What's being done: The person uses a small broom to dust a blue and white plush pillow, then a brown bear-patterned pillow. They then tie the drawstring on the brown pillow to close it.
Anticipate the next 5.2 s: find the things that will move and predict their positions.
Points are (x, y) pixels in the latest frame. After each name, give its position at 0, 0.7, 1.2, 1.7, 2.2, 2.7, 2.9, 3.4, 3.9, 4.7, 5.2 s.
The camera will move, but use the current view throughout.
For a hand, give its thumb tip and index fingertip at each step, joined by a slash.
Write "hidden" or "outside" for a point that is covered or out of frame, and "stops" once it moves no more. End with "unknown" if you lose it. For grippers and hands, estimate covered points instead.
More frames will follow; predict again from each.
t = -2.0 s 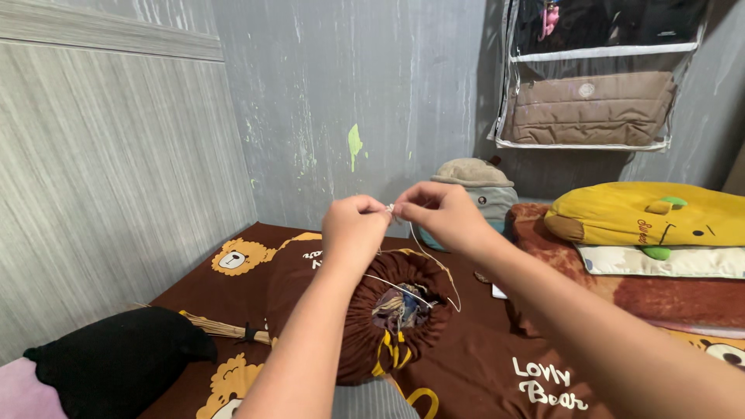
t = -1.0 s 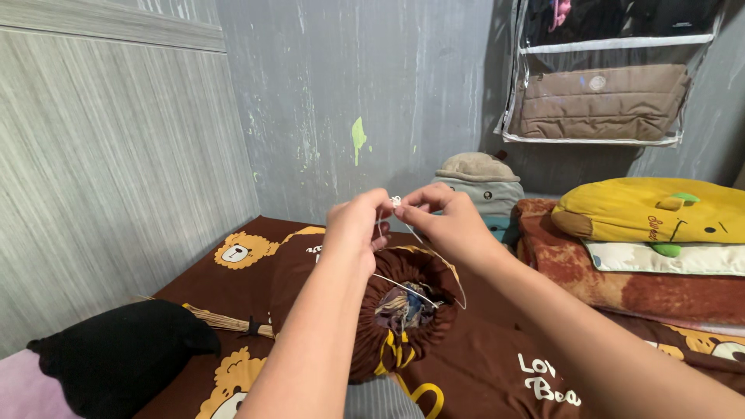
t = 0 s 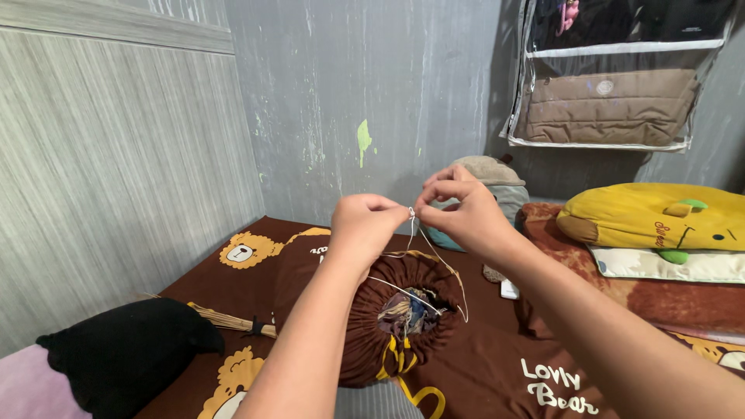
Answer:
white drawstring: (412, 215) (419, 210) (382, 212) (422, 171) (396, 192) (411, 165) (409, 172) (457, 201) (439, 220) (473, 243) (475, 225)
left hand: (405, 213)/(402, 215) (406, 198)/(396, 203) (368, 188)/(368, 189) (372, 185)/(369, 193) (389, 191)/(389, 195) (329, 173)/(326, 192) (297, 142)/(296, 172) (321, 180)/(325, 185) (345, 181)/(354, 180) (437, 192)/(434, 232) (500, 242)/(492, 282)
right hand: (421, 213)/(421, 211) (430, 203)/(426, 210) (429, 202)/(422, 209) (472, 162)/(466, 171) (408, 206)/(400, 202) (507, 158)/(514, 170) (527, 194)/(537, 199) (566, 182)/(565, 191) (526, 182)/(521, 182) (511, 128)/(513, 142) (519, 131)/(512, 142)

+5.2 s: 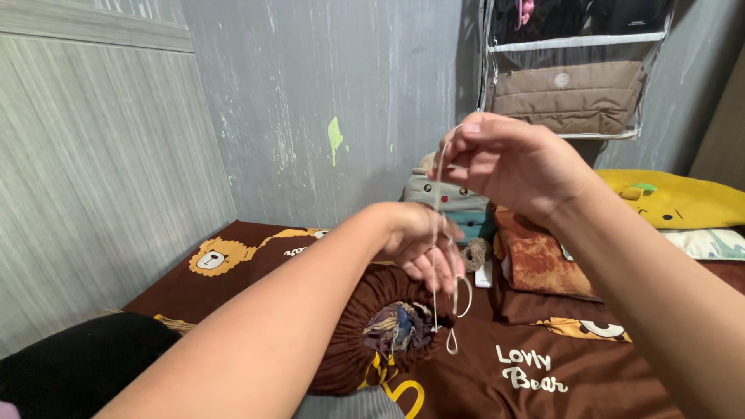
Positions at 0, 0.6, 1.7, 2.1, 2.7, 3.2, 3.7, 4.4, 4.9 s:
white drawstring: (438, 221) (426, 172) (433, 207) (398, 222) (381, 218) (383, 214) (413, 245) (448, 241) (441, 239)
brown bear-patterned bolster pillow: (367, 322) (367, 322) (333, 317) (326, 318) (330, 314) (331, 310) (339, 320) stops
left hand: (466, 237)/(460, 277) (392, 165)/(391, 188) (416, 188)/(401, 204) (373, 250)/(346, 257) (318, 195)/(305, 203) (248, 181)/(246, 178) (349, 181)/(351, 156) (425, 222)/(424, 159) (421, 215)/(419, 164)
right hand: (472, 124)/(466, 135) (495, 153)/(490, 176) (441, 219)/(446, 232) (426, 209)/(439, 224) (503, 210)/(509, 212) (531, 250)/(528, 257) (498, 180)/(496, 181) (449, 192)/(448, 193) (449, 212)/(448, 211)

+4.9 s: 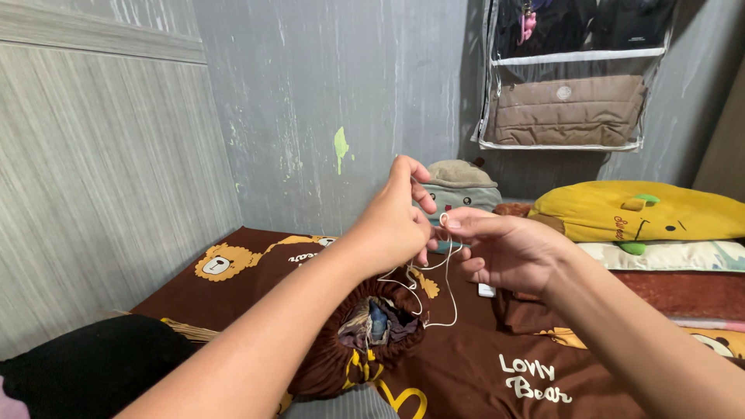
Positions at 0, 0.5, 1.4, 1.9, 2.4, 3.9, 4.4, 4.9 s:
white drawstring: (447, 250) (441, 251) (454, 252) (443, 255) (410, 278) (396, 303) (409, 323) (409, 301)
left hand: (427, 227)/(425, 178) (421, 216)/(410, 173) (417, 232)/(423, 240) (435, 229)/(429, 228) (320, 184)/(318, 192) (291, 300)/(307, 321) (280, 377)/(272, 393) (245, 365)/(245, 354)
right hand: (455, 224)/(453, 223) (445, 219)/(446, 219) (454, 239)/(445, 244) (464, 234)/(455, 230) (493, 291)/(497, 284) (491, 230)/(480, 266) (486, 266)/(481, 285) (485, 236)/(483, 255)

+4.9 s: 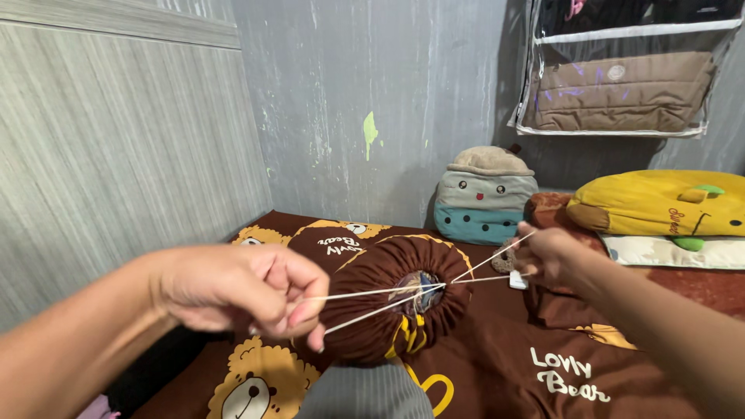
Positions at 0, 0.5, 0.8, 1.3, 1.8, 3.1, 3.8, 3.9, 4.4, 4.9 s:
white drawstring: (440, 285) (436, 297) (434, 296) (464, 299) (452, 270) (405, 281) (428, 254) (429, 258) (428, 267) (424, 280)
brown bear-patterned bolster pillow: (381, 293) (375, 302) (376, 298) (376, 298) (378, 301) (369, 302) (376, 313) (379, 312) (371, 298) (367, 306)
left hand: (284, 331)/(284, 321) (338, 220)/(341, 229) (367, 231)/(364, 234) (435, 292)/(429, 288) (446, 218)/(434, 229) (383, 244)/(387, 258) (425, 232)/(432, 236) (422, 237)/(424, 238) (382, 222)/(395, 217) (380, 280)/(384, 291)
right hand: (521, 224)/(518, 244) (521, 268)/(505, 259) (485, 282)/(479, 282) (481, 307)/(491, 304) (481, 209)/(497, 231) (448, 289)/(452, 285) (444, 236)/(432, 238) (443, 239)/(434, 241) (470, 231)/(466, 234) (447, 239)/(440, 239)

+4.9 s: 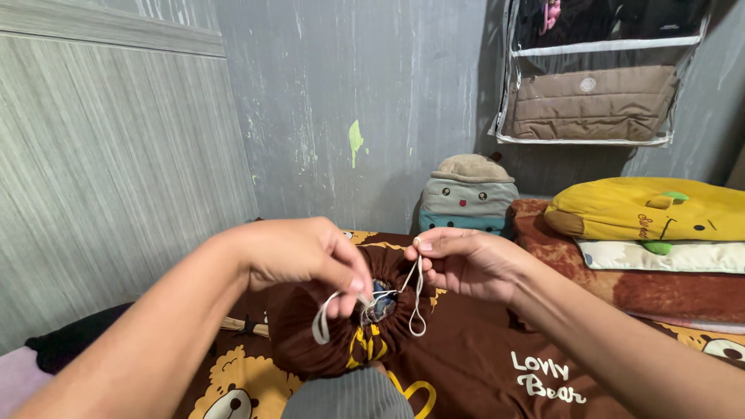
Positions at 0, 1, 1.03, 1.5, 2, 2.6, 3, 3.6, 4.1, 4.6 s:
white drawstring: (402, 285) (418, 277) (420, 277) (425, 279) (420, 281) (421, 278) (420, 285) (419, 287) (430, 294) (425, 302)
left hand: (357, 287)/(362, 297) (406, 241)/(416, 243) (409, 243)/(418, 245) (418, 262)/(417, 261) (410, 257)/(416, 248) (409, 267)/(401, 258) (405, 269)/(406, 262) (382, 306)/(362, 299) (405, 297)/(395, 294) (418, 279)/(409, 281)
right hand: (424, 244)/(418, 244) (437, 251)/(430, 246) (437, 252)/(430, 248) (434, 245)/(431, 244) (417, 262)/(415, 260) (421, 255)/(417, 258) (422, 256)/(417, 258) (454, 270)/(449, 269) (488, 251)/(492, 247) (440, 286)/(436, 294)

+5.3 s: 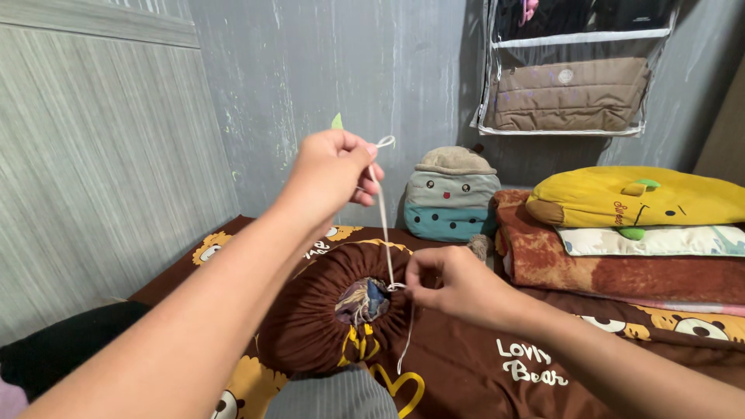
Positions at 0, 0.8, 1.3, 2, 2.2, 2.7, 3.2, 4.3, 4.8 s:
white drawstring: (390, 274) (403, 292) (406, 290) (392, 295) (389, 296) (426, 288) (411, 303) (414, 314) (414, 310)
left hand: (373, 145)/(376, 154) (389, 266)/(388, 266) (396, 193)/(370, 207) (300, 273)/(269, 283) (342, 287)/(325, 283) (406, 273)/(396, 284) (401, 277)/(403, 274) (403, 283)/(397, 251) (406, 285)/(408, 256)
right hand: (414, 294)/(419, 291) (425, 268)/(430, 272) (432, 287)/(431, 284) (454, 302)/(435, 295) (447, 318)/(437, 312) (436, 284)/(431, 287) (429, 281)/(421, 279) (418, 282)/(414, 285) (416, 280)/(418, 277)

